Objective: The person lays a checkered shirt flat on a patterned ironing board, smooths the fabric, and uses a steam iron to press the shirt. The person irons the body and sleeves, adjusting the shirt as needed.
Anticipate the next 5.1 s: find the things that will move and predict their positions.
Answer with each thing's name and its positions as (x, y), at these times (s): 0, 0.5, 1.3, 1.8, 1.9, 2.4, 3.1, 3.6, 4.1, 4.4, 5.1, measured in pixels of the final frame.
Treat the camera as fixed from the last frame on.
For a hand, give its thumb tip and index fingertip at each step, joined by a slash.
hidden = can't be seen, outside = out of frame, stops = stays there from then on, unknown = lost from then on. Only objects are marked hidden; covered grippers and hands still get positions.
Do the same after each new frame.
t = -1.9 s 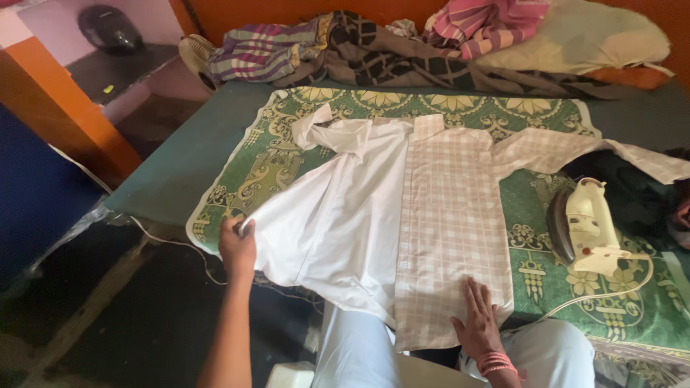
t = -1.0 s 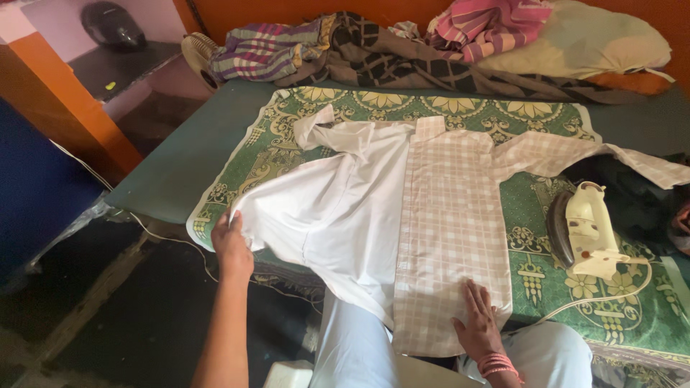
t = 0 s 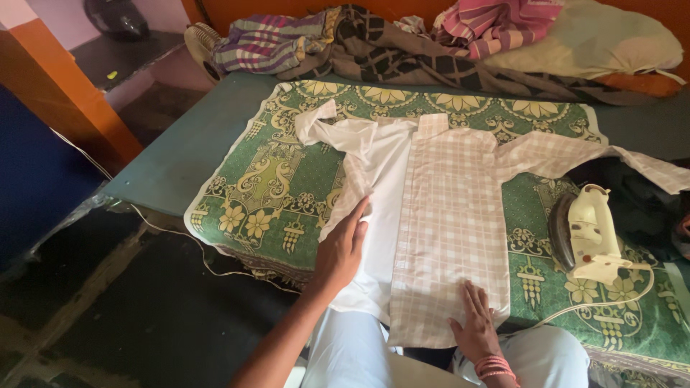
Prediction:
beige and white checkered shirt: (410, 220) (415, 218) (421, 222) (422, 212) (423, 212) (431, 215) (429, 206) (418, 197) (418, 197) (420, 200) (427, 203)
left hand: (365, 226)/(366, 200) (431, 314)/(433, 298) (337, 178)/(340, 179) (352, 139)/(351, 131) (389, 150)/(390, 143) (399, 164)/(387, 148) (394, 184)/(394, 174) (361, 162)/(365, 165) (373, 165)/(381, 174) (354, 163)/(360, 162) (399, 201)/(403, 178)
right hand: (452, 321)/(462, 282) (455, 310)/(459, 292) (438, 312)/(436, 295) (436, 304)/(434, 296) (438, 302)/(435, 295) (442, 303)/(438, 295) (442, 306)/(440, 299) (440, 214)/(441, 208) (420, 143)/(422, 130) (501, 182)/(516, 167) (443, 228)/(443, 194)

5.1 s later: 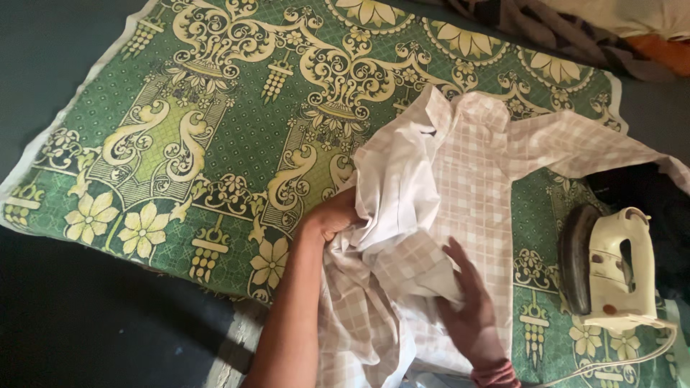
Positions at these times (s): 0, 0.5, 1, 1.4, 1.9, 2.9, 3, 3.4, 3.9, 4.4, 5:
beige and white checkered shirt: (420, 242) (420, 241) (416, 247) (413, 245) (410, 239) (403, 238) (398, 236) (405, 241) (412, 240) (405, 244) (393, 241)
left hand: (378, 225)/(386, 184) (371, 187)/(372, 168) (386, 233)/(388, 197) (396, 223)/(389, 200) (394, 203)/(402, 178) (384, 187)/(371, 149) (399, 192)/(390, 147) (394, 194)/(403, 186) (404, 189)/(394, 197) (401, 205)/(399, 207) (390, 212)/(391, 214)
right hand: (440, 293)/(452, 246) (478, 242)/(479, 231) (422, 227)/(409, 209) (410, 225)/(405, 198) (438, 171)/(429, 163) (416, 224)/(441, 201) (402, 220)/(413, 196) (418, 195)/(432, 188) (457, 168)/(457, 177) (408, 187)/(413, 193) (392, 229)/(390, 221)

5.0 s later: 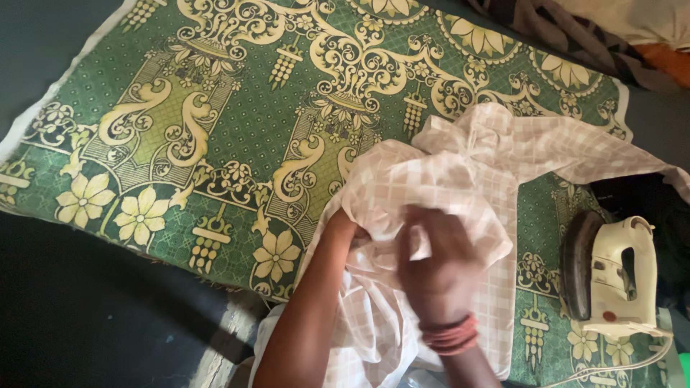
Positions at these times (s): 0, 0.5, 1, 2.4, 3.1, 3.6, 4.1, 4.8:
beige and white checkered shirt: (404, 235) (418, 239) (419, 239) (424, 246) (433, 255) (431, 253) (424, 251) (432, 253)
left hand: (399, 205)/(399, 206) (398, 199)/(398, 199) (386, 209)/(385, 209) (386, 215)/(386, 214) (391, 227)/(392, 225) (384, 229)/(384, 226) (383, 228)/(384, 225) (398, 227)/(399, 223)
right hand: (413, 225)/(413, 217) (465, 230)/(471, 201) (491, 231)/(486, 211) (479, 210)/(477, 207) (487, 220)/(474, 201) (508, 242)/(521, 224) (465, 240)/(466, 225) (459, 266)/(481, 244)

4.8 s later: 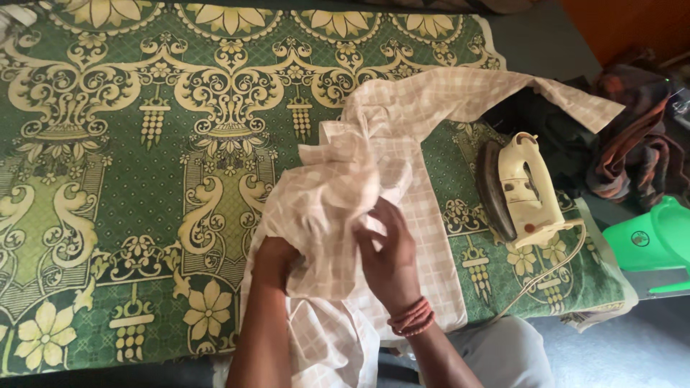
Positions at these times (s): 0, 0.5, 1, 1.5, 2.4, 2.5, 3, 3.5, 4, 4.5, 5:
left hand: (314, 217)/(316, 212) (319, 209)/(321, 202) (291, 209)/(294, 198) (296, 205)/(300, 193) (301, 207)/(303, 194) (300, 205)/(301, 193) (300, 212)/(302, 201) (301, 221)/(299, 204) (323, 208)/(328, 200) (330, 227)/(340, 209) (275, 211)/(272, 191)
right hand: (357, 229)/(370, 201) (343, 235)/(341, 219) (303, 276)/(311, 267) (363, 222)/(368, 215) (367, 234)/(390, 200) (368, 228)/(405, 195) (380, 226)/(374, 214) (341, 246)/(345, 207) (333, 210)/(331, 191) (349, 202)/(353, 190) (350, 199)/(357, 191)

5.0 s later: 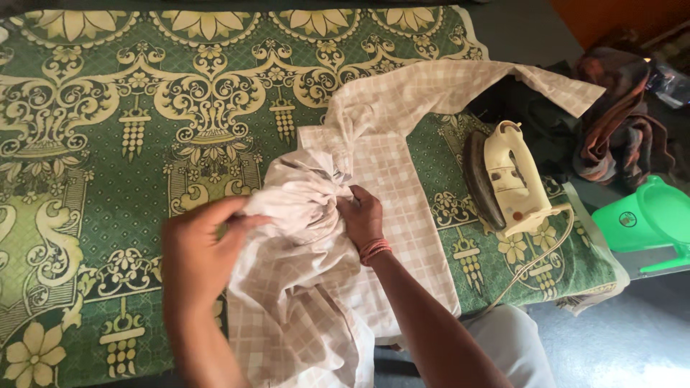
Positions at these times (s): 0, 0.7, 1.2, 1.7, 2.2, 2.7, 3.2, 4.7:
beige and white checkered shirt: (336, 232) (330, 229) (330, 234) (324, 229) (324, 234) (320, 225) (327, 170) (326, 204)
left hand: (256, 217)/(251, 197) outside (148, 218)/(125, 200) (141, 201)/(133, 205) (236, 231)/(226, 211) (181, 196)/(161, 179) (106, 179)/(48, 156) (104, 197)/(96, 195)
right hand: (338, 198)/(346, 189) (341, 191)/(342, 188) (335, 198)/(339, 189) (347, 203)/(347, 214) (285, 188)/(252, 159) (317, 121)/(320, 122) (279, 39)/(277, 33) (426, 241)/(432, 234)

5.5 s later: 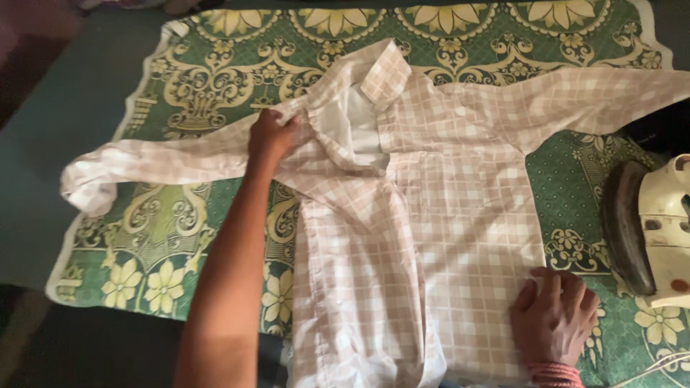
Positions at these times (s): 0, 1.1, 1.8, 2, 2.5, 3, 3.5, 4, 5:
beige and white checkered shirt: (410, 221) (385, 216) (400, 212) (412, 226) (412, 226) (402, 234) (404, 236) (399, 238) (395, 236)
left hand: (300, 115)/(278, 113) (377, 82)/(365, 66) (365, 176)/(378, 165) (312, 303)/(315, 296) outside outside outside outside outside
right hand: (530, 284)/(537, 277) (519, 292)/(528, 277) (523, 290)/(535, 276) (545, 303)/(551, 294) (495, 386)/(508, 361) outside outside outside outside

